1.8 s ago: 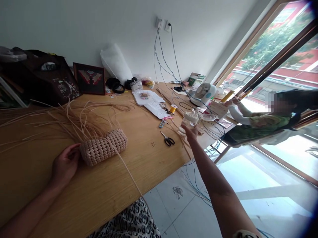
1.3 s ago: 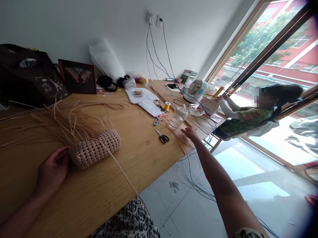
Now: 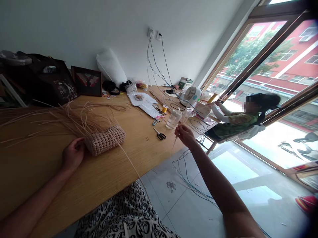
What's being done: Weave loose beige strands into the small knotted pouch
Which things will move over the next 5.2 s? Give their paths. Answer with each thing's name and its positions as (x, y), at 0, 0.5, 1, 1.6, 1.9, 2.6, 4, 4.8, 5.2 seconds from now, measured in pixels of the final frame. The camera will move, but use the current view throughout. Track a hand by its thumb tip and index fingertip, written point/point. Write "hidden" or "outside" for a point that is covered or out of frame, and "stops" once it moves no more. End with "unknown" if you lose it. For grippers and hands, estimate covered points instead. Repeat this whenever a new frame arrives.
beige woven pouch with trailing strands: (105, 140) (105, 140) (105, 140) (105, 140) (105, 140) (108, 139) (118, 139) (125, 136) (127, 137)
bunch of spare beige strands: (182, 125) (194, 106) (187, 110) (175, 124) (176, 131) (174, 137) stops
left hand: (85, 144)/(85, 139) (86, 143)/(85, 140) (86, 142)/(85, 139) (86, 143)/(85, 140) (85, 143)/(85, 140) (85, 143)/(87, 139) (99, 148)/(102, 146) (113, 148)/(113, 149) (114, 143)/(115, 144)
right hand: (179, 125)/(178, 127) (193, 108)/(191, 111) (185, 114)/(182, 116) (177, 128)/(174, 129) (173, 135)/(172, 135) (157, 126)/(154, 124) (131, 144)/(130, 143) (135, 144)/(134, 143) (143, 142)/(141, 142)

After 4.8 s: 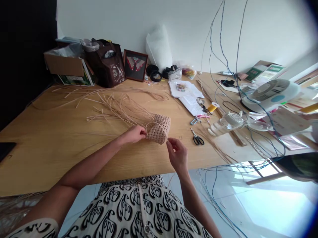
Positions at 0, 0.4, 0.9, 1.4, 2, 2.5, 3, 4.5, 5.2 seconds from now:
beige woven pouch with trailing strands: (158, 129) (161, 131) (158, 141) (161, 138) (157, 142) (156, 141) (161, 142) (156, 142) (157, 142)
left hand: (146, 137)/(145, 138) (148, 134)/(149, 135) (142, 138)/(144, 142) (141, 142)/(141, 138) (150, 135)/(143, 135) (150, 141)/(142, 132) (152, 139)/(145, 132) (149, 138)/(138, 135) (148, 138)/(136, 135)
right hand: (168, 142)/(167, 141) (177, 143)/(174, 141) (148, 138)/(145, 136) (152, 131)/(150, 134) (159, 135)/(157, 137) (161, 137)/(157, 137) (154, 129)/(152, 129) (151, 130)/(145, 126) (146, 127)/(149, 128)

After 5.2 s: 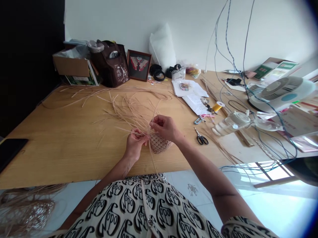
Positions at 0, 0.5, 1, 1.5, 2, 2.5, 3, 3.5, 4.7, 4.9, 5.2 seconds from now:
beige woven pouch with trailing strands: (160, 140) (163, 141) (163, 140) (163, 140) (163, 136) (165, 134) (166, 134) (166, 137) (166, 134) stops
left hand: (151, 136)/(140, 133) (154, 138)/(144, 133) (154, 137)/(151, 129) (152, 136)/(150, 130) (150, 132)/(149, 130) (150, 132)/(151, 132) (152, 131)/(152, 131) (156, 137)/(154, 135) (155, 136)/(153, 135) (155, 136)/(154, 136) (156, 136)/(155, 137)
right hand: (150, 125)/(152, 126) (150, 126)/(143, 121) (157, 125)/(149, 125) (152, 131)/(147, 132) (154, 136)/(156, 140) (157, 148)/(154, 149) (153, 158)/(154, 154) (164, 121)/(162, 125) (154, 135)/(153, 135) (157, 134)/(156, 134) (155, 133)/(154, 131)

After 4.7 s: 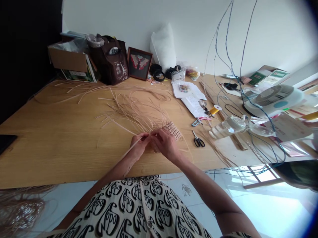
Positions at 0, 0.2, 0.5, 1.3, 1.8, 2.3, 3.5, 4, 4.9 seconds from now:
beige woven pouch with trailing strands: (165, 136) (166, 136) (166, 137) (165, 141) (162, 142) (166, 136) (159, 142) (161, 141) (165, 144)
left hand: (154, 137)/(151, 136) (153, 137)/(152, 137) (155, 138)/(153, 138) (155, 138)/(154, 140) (152, 136)/(149, 136) (151, 135)/(150, 135) (148, 131)/(148, 137) (147, 132)/(146, 138) (155, 137)/(154, 137)
right hand: (153, 136)/(152, 137) (156, 135)/(155, 135) (154, 134)/(153, 133) (146, 133)/(144, 131) (147, 117)/(143, 110) (152, 137)/(151, 139) (156, 134)/(154, 133) (172, 122)/(167, 119) (139, 125)/(141, 129)

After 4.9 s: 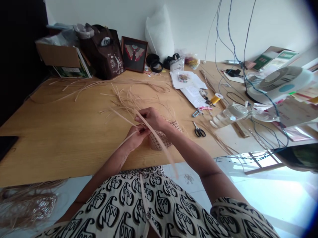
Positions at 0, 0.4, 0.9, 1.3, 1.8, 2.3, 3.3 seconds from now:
beige woven pouch with trailing strands: (164, 136) (160, 135) (162, 135) (163, 136) (164, 135) (163, 135) (154, 136)
left hand: (154, 129)/(153, 130) (147, 124)/(148, 127) (144, 122)/(144, 130) (142, 122)/(143, 129) (153, 130)/(151, 131) (149, 130)/(150, 131) (123, 120)/(129, 126)
right hand: (137, 119)/(139, 123) (150, 124)/(151, 127) (146, 128)/(148, 131) (148, 132)/(148, 134) (150, 123)/(151, 120) (153, 118)/(153, 115) (152, 123)/(151, 122)

